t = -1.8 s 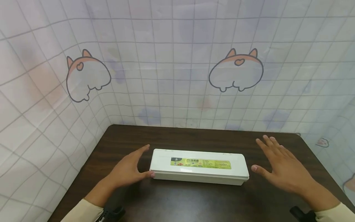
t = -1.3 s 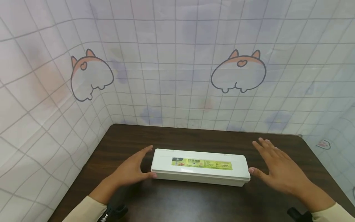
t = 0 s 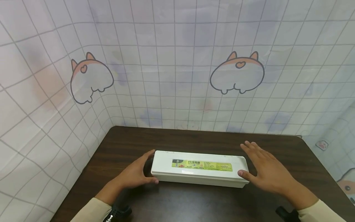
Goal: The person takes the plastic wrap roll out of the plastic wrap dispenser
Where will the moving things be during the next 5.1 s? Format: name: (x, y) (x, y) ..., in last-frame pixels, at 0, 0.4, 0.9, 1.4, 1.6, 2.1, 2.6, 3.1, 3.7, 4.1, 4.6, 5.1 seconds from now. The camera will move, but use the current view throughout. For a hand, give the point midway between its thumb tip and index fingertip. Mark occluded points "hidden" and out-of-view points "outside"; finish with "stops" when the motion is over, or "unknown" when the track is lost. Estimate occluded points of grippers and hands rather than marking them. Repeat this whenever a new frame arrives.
right hand: (237, 156) (234, 157) (231, 159) (226, 159) (224, 160) (222, 160) (219, 162) (216, 162) (213, 162) (211, 163) (209, 163) (206, 163)

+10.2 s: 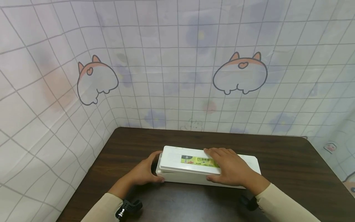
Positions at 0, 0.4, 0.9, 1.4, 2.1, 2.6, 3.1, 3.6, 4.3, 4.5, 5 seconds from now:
white dispenser lid with green label: (211, 162) (215, 161) (219, 161) (223, 161) (228, 163) (230, 162) (235, 162) (238, 162) (244, 162) (245, 163) (251, 163)
right hand: (204, 161) (208, 161) (211, 160) (215, 160) (219, 161) (222, 160) (226, 160) (229, 159) (234, 160) (236, 160) (241, 159)

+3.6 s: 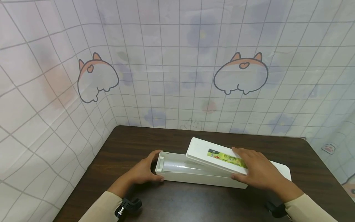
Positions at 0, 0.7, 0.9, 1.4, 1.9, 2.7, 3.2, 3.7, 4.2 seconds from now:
white dispenser lid with green label: (238, 162) (243, 162) (245, 163) (250, 163) (255, 163) (261, 163) (264, 162) (267, 161) (271, 161)
right hand: (229, 159) (234, 159) (236, 159) (241, 159) (244, 160) (250, 159) (253, 158) (256, 158) (260, 158)

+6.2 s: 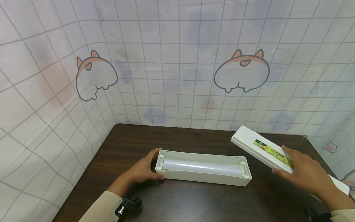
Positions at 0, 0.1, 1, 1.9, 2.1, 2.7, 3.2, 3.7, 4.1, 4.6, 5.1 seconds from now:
white dispenser lid with green label: (286, 160) (286, 160) (293, 162) (299, 164) (301, 164) (303, 166) (303, 168) (303, 168) (303, 169) stops
right hand: (273, 156) (273, 156) (280, 157) (285, 157) (288, 157) (290, 159) (291, 160) (292, 161) (291, 163) stops

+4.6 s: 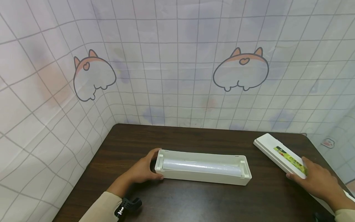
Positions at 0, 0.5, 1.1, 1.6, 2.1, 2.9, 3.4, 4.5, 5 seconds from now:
right hand: (291, 163) (291, 164) (291, 165) (290, 162) (275, 158) (260, 159) (251, 163) (242, 169) (238, 170)

